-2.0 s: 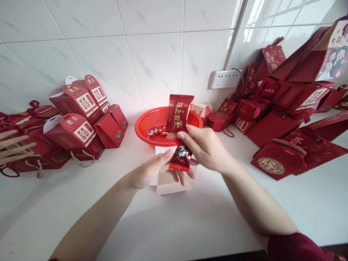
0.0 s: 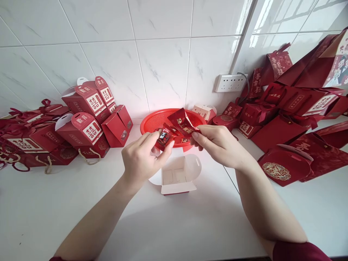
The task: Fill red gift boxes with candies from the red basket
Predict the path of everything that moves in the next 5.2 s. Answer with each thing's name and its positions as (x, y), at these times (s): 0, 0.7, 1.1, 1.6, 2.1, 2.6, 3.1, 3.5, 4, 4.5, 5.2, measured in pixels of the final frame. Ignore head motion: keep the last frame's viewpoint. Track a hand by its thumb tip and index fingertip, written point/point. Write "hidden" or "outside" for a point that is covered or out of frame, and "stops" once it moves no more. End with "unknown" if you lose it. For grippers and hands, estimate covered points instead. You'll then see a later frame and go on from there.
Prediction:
dark red candy packet with gold print: (182, 123) (182, 125) (179, 128) (183, 127) (177, 139) (180, 139) (197, 132) (203, 129) (200, 131) (193, 138) (177, 167)
small red and black cartoon candy: (164, 138) (162, 137) (158, 135) (159, 140) (148, 141) (171, 172) (159, 143) (157, 140) (148, 139) (150, 138) (154, 138)
left hand: (168, 144)/(161, 145) (163, 142)/(165, 146) (155, 130)/(168, 140) (158, 136)/(169, 138) (171, 143)/(166, 147) (174, 159)/(181, 156) (161, 130)/(169, 145) (165, 136)/(168, 144) (144, 124)/(155, 137) (148, 126)/(160, 138) (163, 140)/(169, 146)
right hand: (194, 134)/(198, 147) (192, 137)/(203, 150) (194, 135)/(208, 147) (194, 138)/(209, 148) (191, 147)/(193, 160) (185, 151)/(183, 152) (198, 139)/(193, 136) (205, 135)/(203, 138) (204, 137)/(204, 139) (198, 143)/(201, 147) (181, 158)/(180, 157)

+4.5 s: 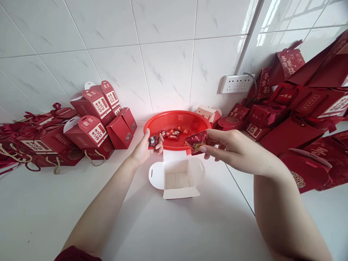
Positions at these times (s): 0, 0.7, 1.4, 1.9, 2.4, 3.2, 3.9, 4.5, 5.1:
dark red candy packet with gold print: (197, 142) (180, 172) (178, 174) stops
small red and black cartoon candy: (153, 141) (156, 141) (181, 142) (171, 138) (171, 138) (171, 138) hidden hidden hidden
red gift box with double happiness label: (177, 180) (177, 180) (177, 180) (182, 177) (179, 172) (179, 171) (180, 176) stops
red candy with white label: (188, 142) (188, 142) (188, 142) (188, 142) (188, 142) (184, 131) hidden hidden hidden
left hand: (151, 129)/(163, 141) (166, 144)/(172, 149) (175, 148)/(177, 157) (198, 180)/(196, 185) (196, 200)/(184, 196) (195, 195)/(181, 195) (182, 135)/(177, 140) (176, 137)/(172, 145) (177, 135)/(171, 148)
right hand: (201, 148)/(205, 152) (184, 162)/(183, 161) (191, 143)/(191, 145) (195, 129)/(194, 122) (188, 145)/(188, 143) (183, 135)/(183, 135) (195, 127)/(196, 130) (191, 131)/(191, 136) (187, 143)/(185, 142)

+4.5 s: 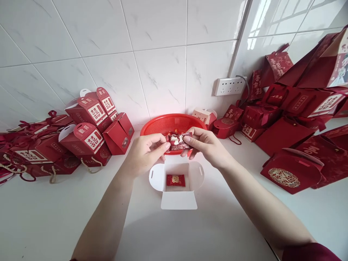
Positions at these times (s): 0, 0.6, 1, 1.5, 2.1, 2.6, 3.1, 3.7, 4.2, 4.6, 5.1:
red candy with white label: (177, 141) (178, 145) (180, 148) (178, 144) (176, 142) (178, 133) (168, 140) (177, 141) (182, 144) (181, 144) (181, 152)
left hand: (171, 144)/(167, 152) (171, 143)/(166, 155) (170, 145)/(166, 156) (173, 142)/(167, 154) (172, 142)/(166, 154) (168, 135)/(169, 138) (171, 136)/(176, 137) (172, 139)/(175, 144) (176, 145)/(172, 149) (175, 145)/(172, 148) (177, 149)/(177, 150)
right hand: (184, 138)/(186, 142) (180, 150)/(180, 149) (182, 153)/(180, 152) (181, 147)/(179, 147) (180, 148)/(179, 149) (189, 139)/(191, 140) (178, 153)/(178, 148) (186, 137)/(187, 143) (191, 135)/(192, 143) (187, 141)/(190, 146) (185, 151)/(187, 149)

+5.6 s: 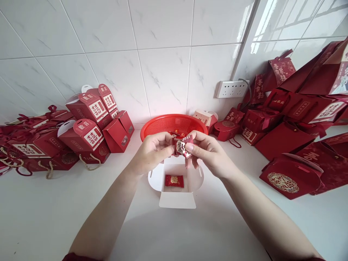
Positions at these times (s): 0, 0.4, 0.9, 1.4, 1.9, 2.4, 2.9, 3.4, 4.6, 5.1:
red gift box with double happiness label: (176, 183) (176, 183) (176, 183) (176, 183) (176, 183) (182, 194) (184, 187) (184, 191) (183, 189) (181, 187)
red candy with white label: (183, 146) (182, 141) (182, 144) (183, 196) (183, 196) (183, 196) (183, 196) (183, 196) hidden hidden
left hand: (178, 147)/(176, 148) (173, 142)/(170, 145) (173, 147)/(174, 148) (174, 159)/(170, 157) (165, 165)/(162, 164) (166, 171)/(168, 170) (171, 153)/(174, 151) (158, 181)/(165, 180) unknown
right hand: (186, 145)/(188, 149) (185, 145)/(187, 151) (186, 147)/(186, 153) (187, 161)/(183, 162) (199, 151)/(201, 158) (198, 171)/(213, 177) (202, 165)/(217, 170) (196, 176)/(209, 175) (189, 188)/(204, 188) (191, 183)/(208, 186)

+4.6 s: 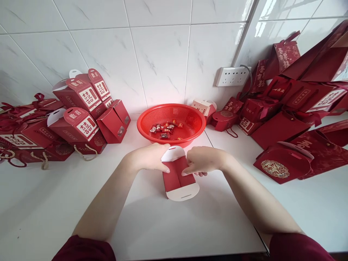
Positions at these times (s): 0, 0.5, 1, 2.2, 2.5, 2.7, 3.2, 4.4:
red gift box with double happiness label: (179, 176) (177, 175) (177, 175) (179, 178) (178, 179) (173, 174) (170, 174) (30, 104)
right hand: (185, 176)/(200, 175) (187, 171)/(204, 173) (191, 207)/(187, 187) (186, 174)/(182, 155) (178, 166)/(172, 160) (176, 159)/(168, 157) (171, 164)/(169, 160) (156, 171)/(152, 163)

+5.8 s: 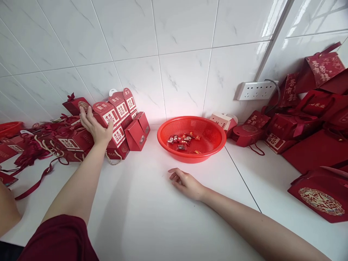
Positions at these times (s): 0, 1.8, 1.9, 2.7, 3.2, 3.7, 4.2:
red gift box with round gold emblem: (324, 194) (299, 179) (268, 175) (208, 199) (204, 208) (194, 204) (187, 187)
left hand: (114, 121)/(91, 109) (199, 149)/(199, 143) (202, 153)/(205, 146) (190, 197)/(200, 209) (196, 214)/(190, 203) (178, 186)/(178, 195) (176, 194)/(179, 187)
right hand: (175, 183)/(169, 174) (300, 156)/(297, 157) (270, 153)/(270, 155) (206, 169)/(202, 168) (196, 177)/(192, 181) (196, 184)/(199, 190) (208, 188)/(212, 189)

